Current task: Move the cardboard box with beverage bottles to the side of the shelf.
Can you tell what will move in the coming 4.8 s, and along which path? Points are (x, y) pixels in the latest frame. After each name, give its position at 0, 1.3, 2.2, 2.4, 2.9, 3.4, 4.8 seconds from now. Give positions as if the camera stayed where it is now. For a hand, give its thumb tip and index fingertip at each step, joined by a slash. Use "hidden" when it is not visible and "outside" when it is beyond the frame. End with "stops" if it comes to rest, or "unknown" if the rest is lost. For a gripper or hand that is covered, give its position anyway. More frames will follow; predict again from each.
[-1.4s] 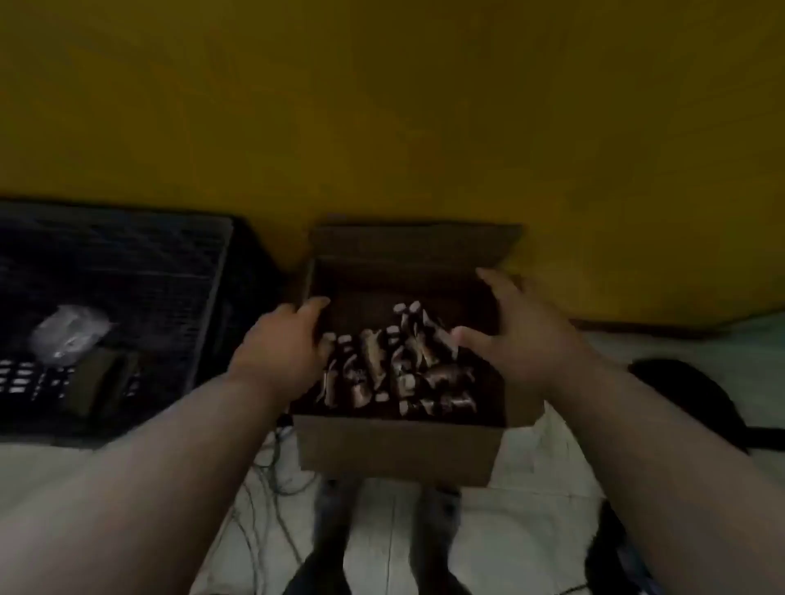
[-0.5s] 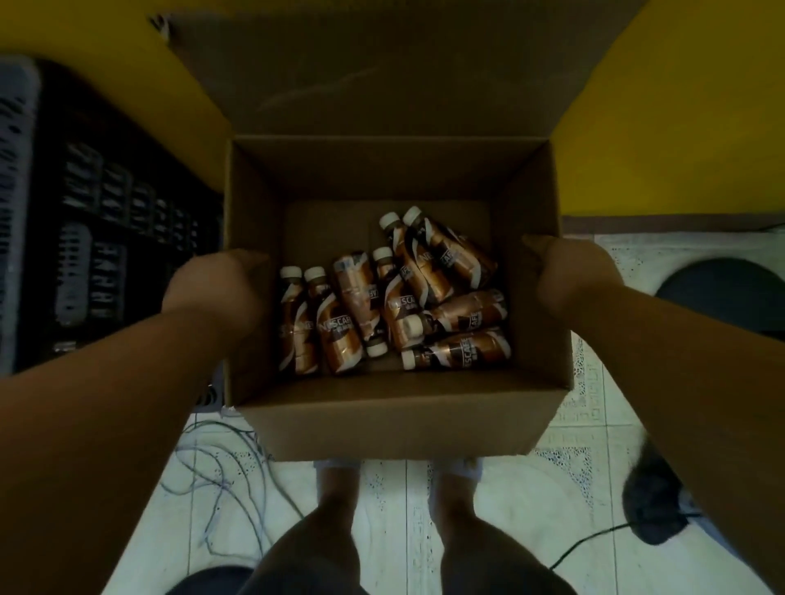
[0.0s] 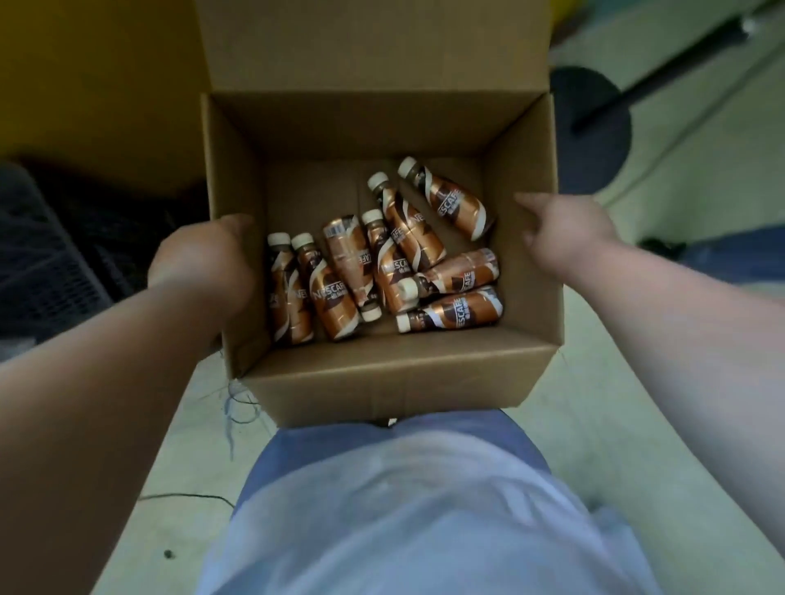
open cardboard box: (386, 239) outside outside outside outside outside outside
left hand: (228, 264)/(239, 208) outside outside outside outside outside outside
right hand: (530, 229)/(521, 188) outside outside outside outside outside outside

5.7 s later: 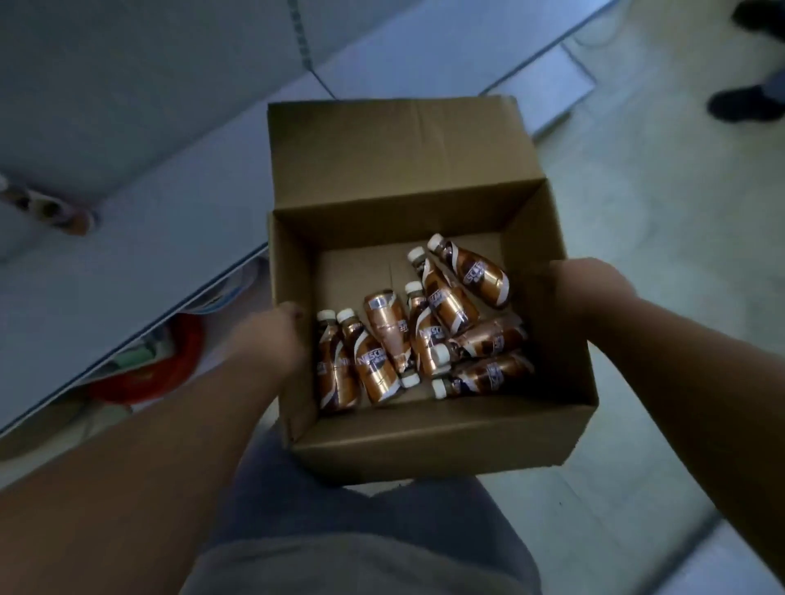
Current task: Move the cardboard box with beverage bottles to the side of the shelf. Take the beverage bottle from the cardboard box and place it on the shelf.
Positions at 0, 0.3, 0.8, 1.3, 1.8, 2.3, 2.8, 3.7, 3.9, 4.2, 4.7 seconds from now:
open cardboard box: (423, 307) (432, 322) (414, 344) stops
brown Nescafe bottle: (390, 332) (390, 332) (390, 332) (390, 332) (399, 361) (375, 338) (151, 295) (55, 222) (54, 208) (55, 208) (23, 171)
brown Nescafe bottle: (483, 340) (483, 340) (483, 340) (483, 340) (413, 363) (399, 362) (239, 267) (101, 194) (97, 183) (83, 183) (50, 144)
left hand: (292, 335)/(301, 304) (340, 322)/(347, 309) (352, 335)/(360, 323) (373, 347)/(380, 339) (393, 356)/(412, 346) (385, 336)/(388, 315) (182, 260)/(200, 261) (78, 191)/(61, 180) (63, 183)/(55, 162) (56, 171)/(44, 155) (102, 212)/(88, 189)
right hand: (547, 301)/(538, 283) (514, 348)/(512, 327) (459, 374)/(464, 361) (434, 384)/(439, 377) (419, 370)/(423, 357) (429, 334)/(440, 335) (196, 238)/(223, 231) (70, 159)/(109, 151) (63, 143)/(98, 135) (52, 149)/(92, 151) (104, 187)/(110, 155)

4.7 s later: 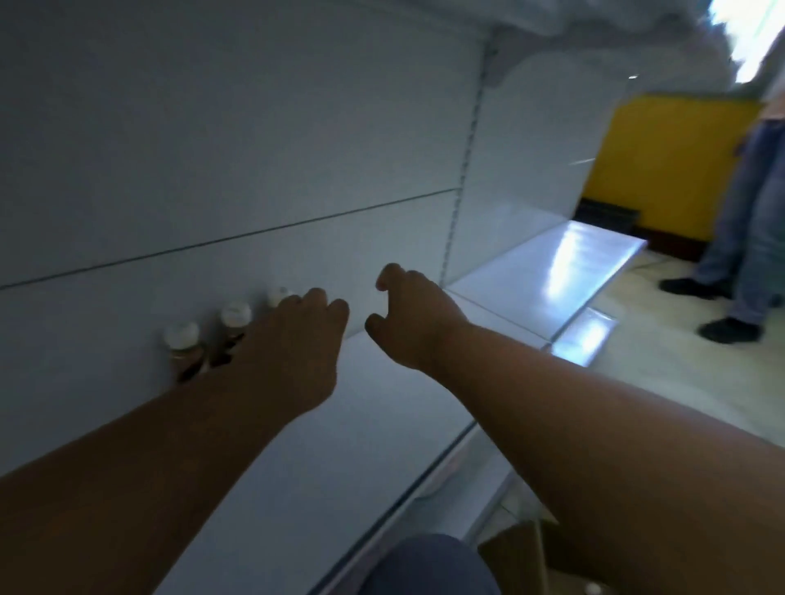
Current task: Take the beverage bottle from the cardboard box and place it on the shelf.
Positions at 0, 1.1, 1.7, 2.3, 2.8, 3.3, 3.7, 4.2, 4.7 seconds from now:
brown Nescafe bottle: outside outside outside outside (584, 431) (376, 316) (322, 324) (338, 328) (338, 328)
brown Nescafe bottle: outside outside outside outside (652, 430) (428, 299) (357, 303) (357, 315) (357, 315)
left hand: (338, 357)/(340, 323) outside outside outside/(627, 587) (614, 422)/(601, 409) (385, 297)/(391, 269) (338, 285)/(335, 276) (338, 289)/(335, 264) (516, 376)/(514, 352)
right hand: (369, 316)/(380, 286) outside/(668, 586) outside (706, 594)/outside (633, 387)/(651, 389) (415, 279)/(430, 269) (351, 288)/(354, 273) (355, 291)/(360, 250) (567, 338)/(566, 294)

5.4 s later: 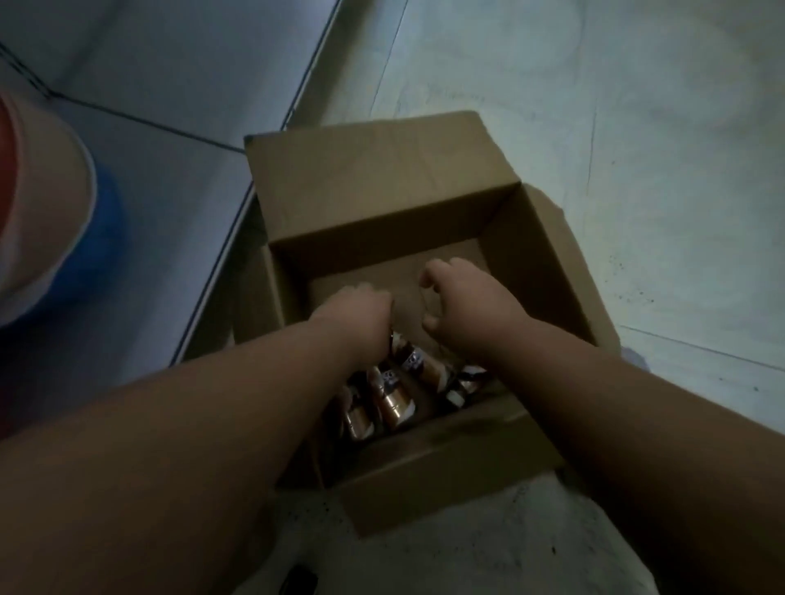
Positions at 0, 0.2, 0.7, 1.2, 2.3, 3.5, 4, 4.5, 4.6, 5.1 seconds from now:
brown Nescafe bottle: (389, 393) (389, 393) (393, 373) hidden hidden hidden hidden hidden hidden hidden
brown Nescafe bottle: (421, 363) (421, 363) (443, 316) hidden hidden hidden hidden hidden hidden hidden
brown Nescafe bottle: (353, 411) (353, 411) (353, 411) (353, 411) (353, 411) (353, 411) (353, 411) (367, 405) (384, 387) (100, 205)
brown Nescafe bottle: (470, 382) (470, 382) (470, 382) (470, 382) (470, 382) (470, 382) (483, 359) (452, 344) (444, 334) (315, 153)
left hand: (388, 336)/(389, 316) (371, 341)/(366, 333) (400, 339)/(387, 332) unknown
right hand: (421, 317)/(417, 280) (401, 331)/(397, 308) (424, 311)/(430, 276) unknown

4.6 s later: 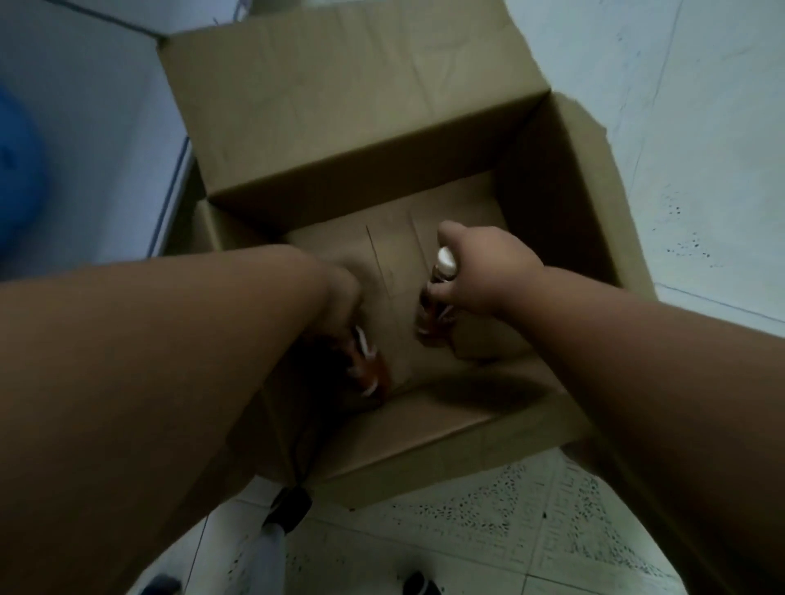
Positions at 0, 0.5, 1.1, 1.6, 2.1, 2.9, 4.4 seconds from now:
left hand: (343, 348)/(346, 324) outside unknown

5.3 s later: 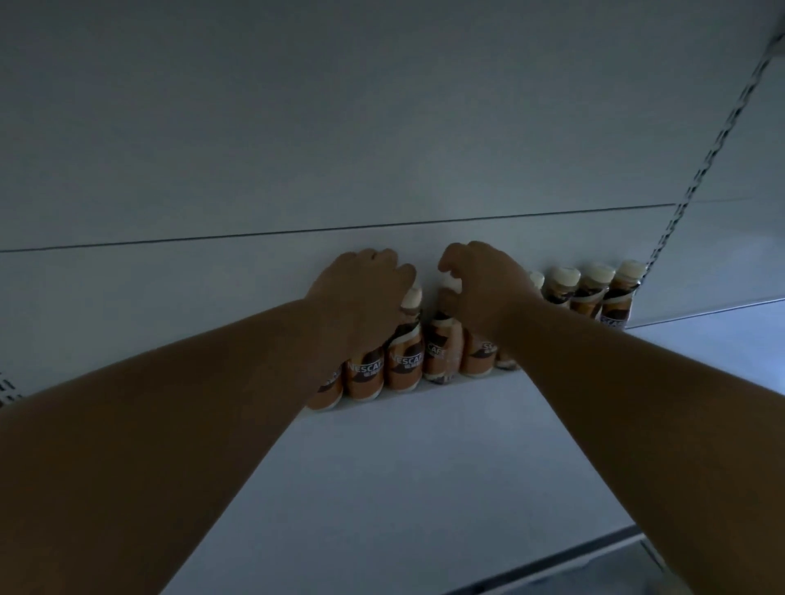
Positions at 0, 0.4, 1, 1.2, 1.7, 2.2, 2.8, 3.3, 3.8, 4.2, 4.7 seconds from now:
brown Nescafe bottle: (443, 343) (444, 344) (443, 347) (445, 348) (444, 347) (444, 348) (450, 372) stops
brown Nescafe bottle: (481, 346) (491, 333) (491, 335) (489, 336) (484, 336) (483, 337) (484, 351) stops
brown Nescafe bottle: (518, 329) (518, 329) (518, 329) (518, 329) (518, 329) (518, 329) (518, 329) (582, 325) stops
brown Nescafe bottle: (556, 294) (556, 294) (556, 294) (556, 294) (556, 294) (556, 294) (556, 294) (612, 319) (608, 318) stops
left hand: (408, 304)/(405, 275) (460, 295)/(468, 283) (469, 299)/(458, 281) (472, 304)/(455, 280) (470, 292)/(463, 278) (465, 286)/(462, 276) (519, 283)/(527, 271) (554, 290)/(547, 273) (556, 296)/(543, 274) (546, 291)/(537, 276) (547, 290)/(530, 276)
right hand: (438, 287)/(439, 261) (489, 293)/(485, 274) (494, 296)/(490, 276) (489, 295)/(488, 276) (489, 291)/(481, 271) (487, 290)/(479, 270) (554, 295)/(552, 288) (565, 283)/(572, 265) (556, 289)/(555, 268) (564, 282)/(548, 265) (562, 282)/(549, 263)

